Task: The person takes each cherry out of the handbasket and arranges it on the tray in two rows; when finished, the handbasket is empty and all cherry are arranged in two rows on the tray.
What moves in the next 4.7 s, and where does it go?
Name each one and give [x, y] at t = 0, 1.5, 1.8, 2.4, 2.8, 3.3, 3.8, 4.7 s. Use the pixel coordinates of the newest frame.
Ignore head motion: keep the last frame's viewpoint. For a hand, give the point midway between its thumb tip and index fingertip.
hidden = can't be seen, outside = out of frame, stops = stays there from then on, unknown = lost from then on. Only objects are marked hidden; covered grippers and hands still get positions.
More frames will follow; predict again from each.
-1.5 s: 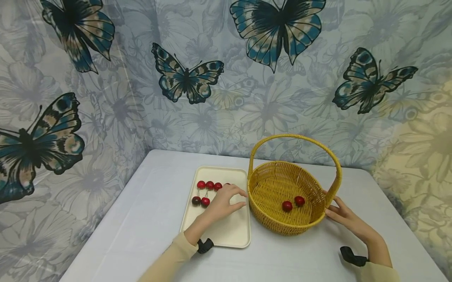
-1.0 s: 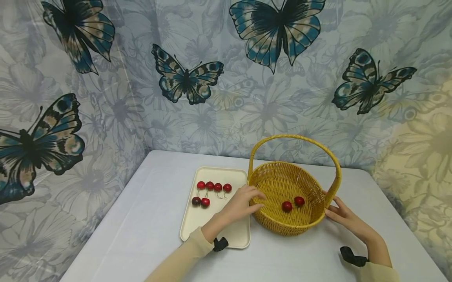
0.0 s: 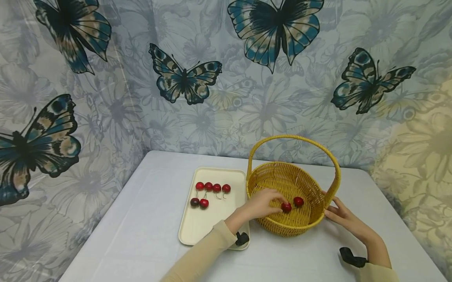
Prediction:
red cherry: [286, 208] [286, 207] [286, 209] [286, 206] [283, 204] [280, 205] [269, 205] [245, 200]
left hand: [292, 209] [295, 211] [295, 213] [296, 211] [294, 208] [291, 209] [279, 209] [253, 202]

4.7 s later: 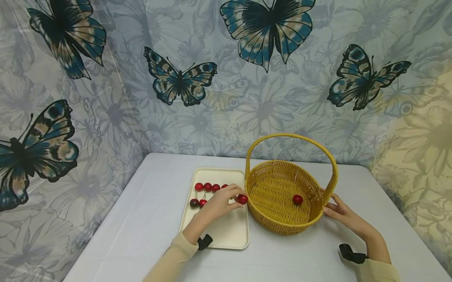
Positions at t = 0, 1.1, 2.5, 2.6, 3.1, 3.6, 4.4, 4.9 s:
red cherry: [242, 199] [219, 199] [212, 203] stops
left hand: [251, 202] [227, 200] [221, 207] [221, 207] [220, 205] [222, 202] [237, 200] [259, 199]

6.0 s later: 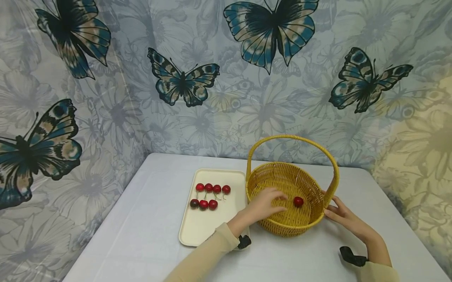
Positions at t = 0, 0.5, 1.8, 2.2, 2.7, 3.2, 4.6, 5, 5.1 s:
red cherry: [298, 202] [298, 202] [298, 204] [296, 207] [294, 206] [295, 204] [284, 208] [277, 209] [275, 208]
left hand: [294, 206] [304, 204] [308, 208] [308, 210] [306, 211] [308, 208] [295, 211] [288, 212] [286, 211]

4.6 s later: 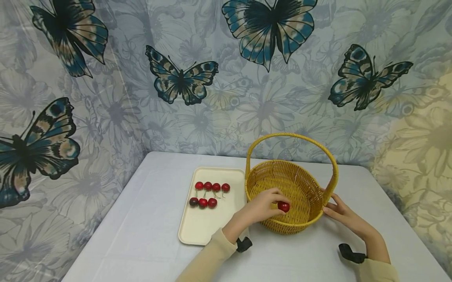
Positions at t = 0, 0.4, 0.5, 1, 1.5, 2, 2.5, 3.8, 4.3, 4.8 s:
red cherry: [283, 206] [276, 207] [274, 206] [260, 204] [244, 201] [230, 199] [223, 202] stops
left hand: [295, 209] [287, 210] [285, 209] [269, 206] [253, 203] [239, 201] [232, 203] stops

